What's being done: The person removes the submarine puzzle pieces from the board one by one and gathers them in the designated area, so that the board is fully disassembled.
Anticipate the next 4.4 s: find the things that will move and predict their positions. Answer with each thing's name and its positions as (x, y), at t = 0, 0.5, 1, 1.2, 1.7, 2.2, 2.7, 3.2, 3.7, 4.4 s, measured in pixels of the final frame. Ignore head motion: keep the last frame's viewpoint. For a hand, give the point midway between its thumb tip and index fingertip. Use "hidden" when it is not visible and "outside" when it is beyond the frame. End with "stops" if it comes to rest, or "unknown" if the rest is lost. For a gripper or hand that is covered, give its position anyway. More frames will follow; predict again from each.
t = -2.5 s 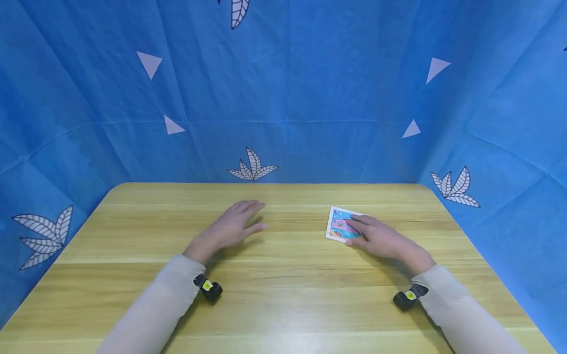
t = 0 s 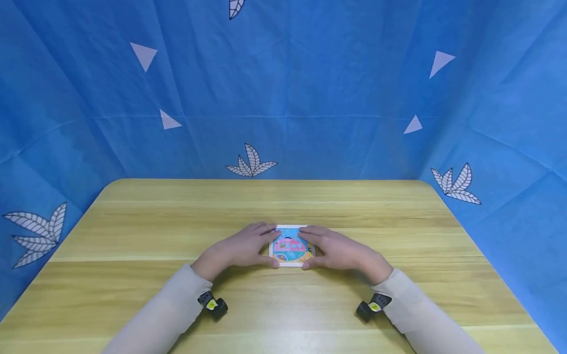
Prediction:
left hand: (282, 246) (276, 255) (287, 258) stops
right hand: (302, 247) (298, 255) (299, 240) (298, 239) (294, 240) stops

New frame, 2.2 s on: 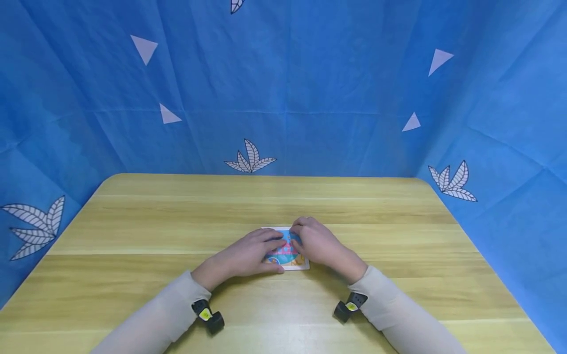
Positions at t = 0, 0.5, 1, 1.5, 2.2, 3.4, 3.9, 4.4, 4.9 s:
right hand: (293, 236) (293, 234) (292, 234) (292, 234) (292, 233) (294, 233) (295, 233) (297, 229) (307, 222)

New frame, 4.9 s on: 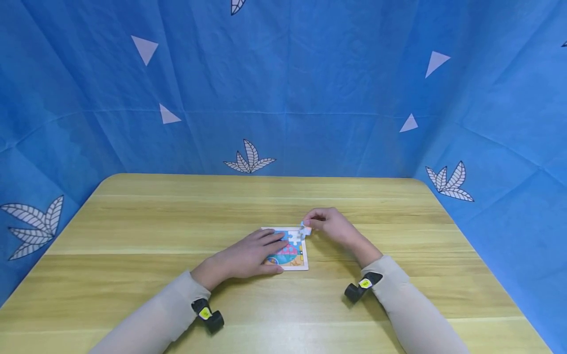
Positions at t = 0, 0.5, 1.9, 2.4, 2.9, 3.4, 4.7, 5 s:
blue and white corner puzzle piece: (305, 230) (327, 218) (361, 226) (365, 232) stops
right hand: (306, 222) (327, 210) (360, 218) (362, 223) (363, 223) (353, 220) (298, 227) (292, 232)

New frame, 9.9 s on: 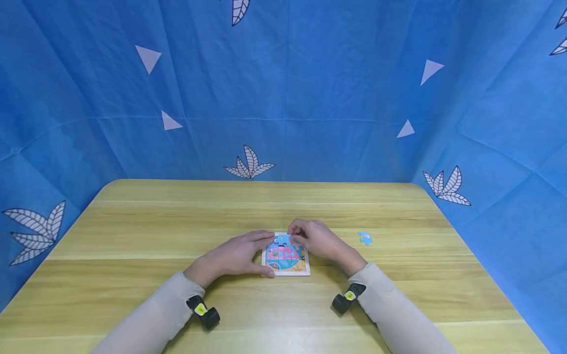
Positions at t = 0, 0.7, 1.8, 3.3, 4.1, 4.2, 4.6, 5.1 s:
blue edge puzzle piece with dark spot: (284, 240) (291, 236) (324, 229) (348, 236) stops
right hand: (292, 236) (299, 230) (332, 226) (354, 231) (350, 235) (349, 237) (348, 235) (339, 234)

